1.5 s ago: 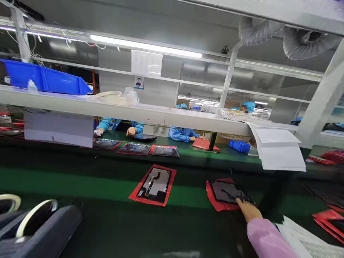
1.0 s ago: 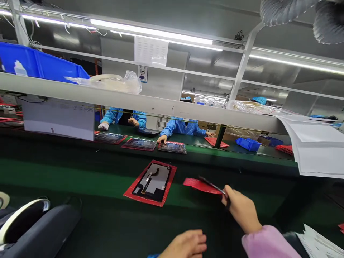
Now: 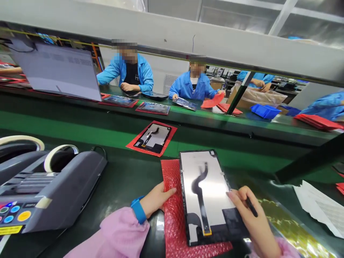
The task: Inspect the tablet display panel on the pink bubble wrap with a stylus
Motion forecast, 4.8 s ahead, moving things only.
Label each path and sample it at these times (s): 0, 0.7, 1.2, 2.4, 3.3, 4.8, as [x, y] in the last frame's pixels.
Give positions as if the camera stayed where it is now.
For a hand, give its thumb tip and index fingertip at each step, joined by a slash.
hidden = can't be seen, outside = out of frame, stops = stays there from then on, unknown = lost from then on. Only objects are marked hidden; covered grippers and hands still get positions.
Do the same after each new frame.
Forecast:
tablet display panel with flex cable: [209, 195] [192, 199] stops
pink bubble wrap sleeve: [185, 211] [190, 201] stops
black stylus-like tweezers: [251, 206] [256, 215] [263, 220] [263, 224] [220, 246] hidden
small yellow tape piece: hidden hidden [238, 205] [235, 210] [190, 233] hidden
left hand: [181, 188]/[177, 187] [174, 223]/[186, 209] [175, 232]/[188, 206] [179, 238]/[187, 206] [173, 235]/[192, 228] [93, 255]/[105, 246]
right hand: [231, 194]/[244, 203] [247, 205]/[245, 205] [244, 204]/[250, 216] [247, 210]/[253, 227] [202, 233]/[208, 246] unknown

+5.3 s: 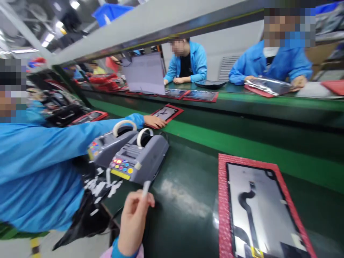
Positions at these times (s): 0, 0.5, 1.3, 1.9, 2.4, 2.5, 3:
black stylus-like tweezers: hidden [340, 253] [268, 203] [259, 193] outside outside outside
white tape strip: [146, 189] [284, 232] [243, 198] [242, 194] [241, 192] stops
left hand: [149, 199]/[148, 202] [245, 250]/[265, 241] [253, 256]/[255, 230] [251, 253]/[254, 229] [246, 244]/[254, 226] [246, 240]/[253, 223] [240, 243]/[267, 244]

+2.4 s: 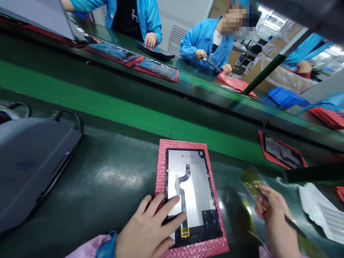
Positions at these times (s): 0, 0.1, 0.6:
black stylus-like tweezers: [281, 214] [277, 232] [270, 245]
left hand: [179, 239]/[186, 216] [179, 235]/[185, 214] [174, 238]/[195, 229]
right hand: [269, 194]/[260, 189] [270, 212]/[266, 212] [253, 227]/[255, 236]

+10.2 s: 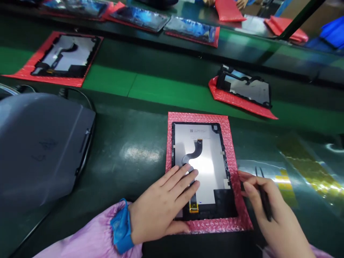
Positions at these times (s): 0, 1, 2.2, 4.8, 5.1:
tablet display panel with flex cable: [244, 87] [244, 87] [212, 136] [137, 146] [143, 160]
pink bubble wrap sleeve: [239, 99] [239, 99] [257, 159] hidden [196, 155]
black stylus-like tweezers: [263, 193] hidden hidden hidden [223, 181]
left hand: [193, 233]/[200, 187] [179, 185]/[196, 180] unknown

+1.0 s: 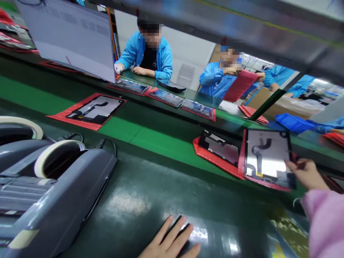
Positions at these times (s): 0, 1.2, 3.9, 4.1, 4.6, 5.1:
tablet display panel with flex cable: [220, 148] [216, 197] [154, 197] [157, 213] [197, 235] [193, 232]
pink bubble wrap sleeve: [218, 158] [257, 230] hidden [199, 216] hidden hidden

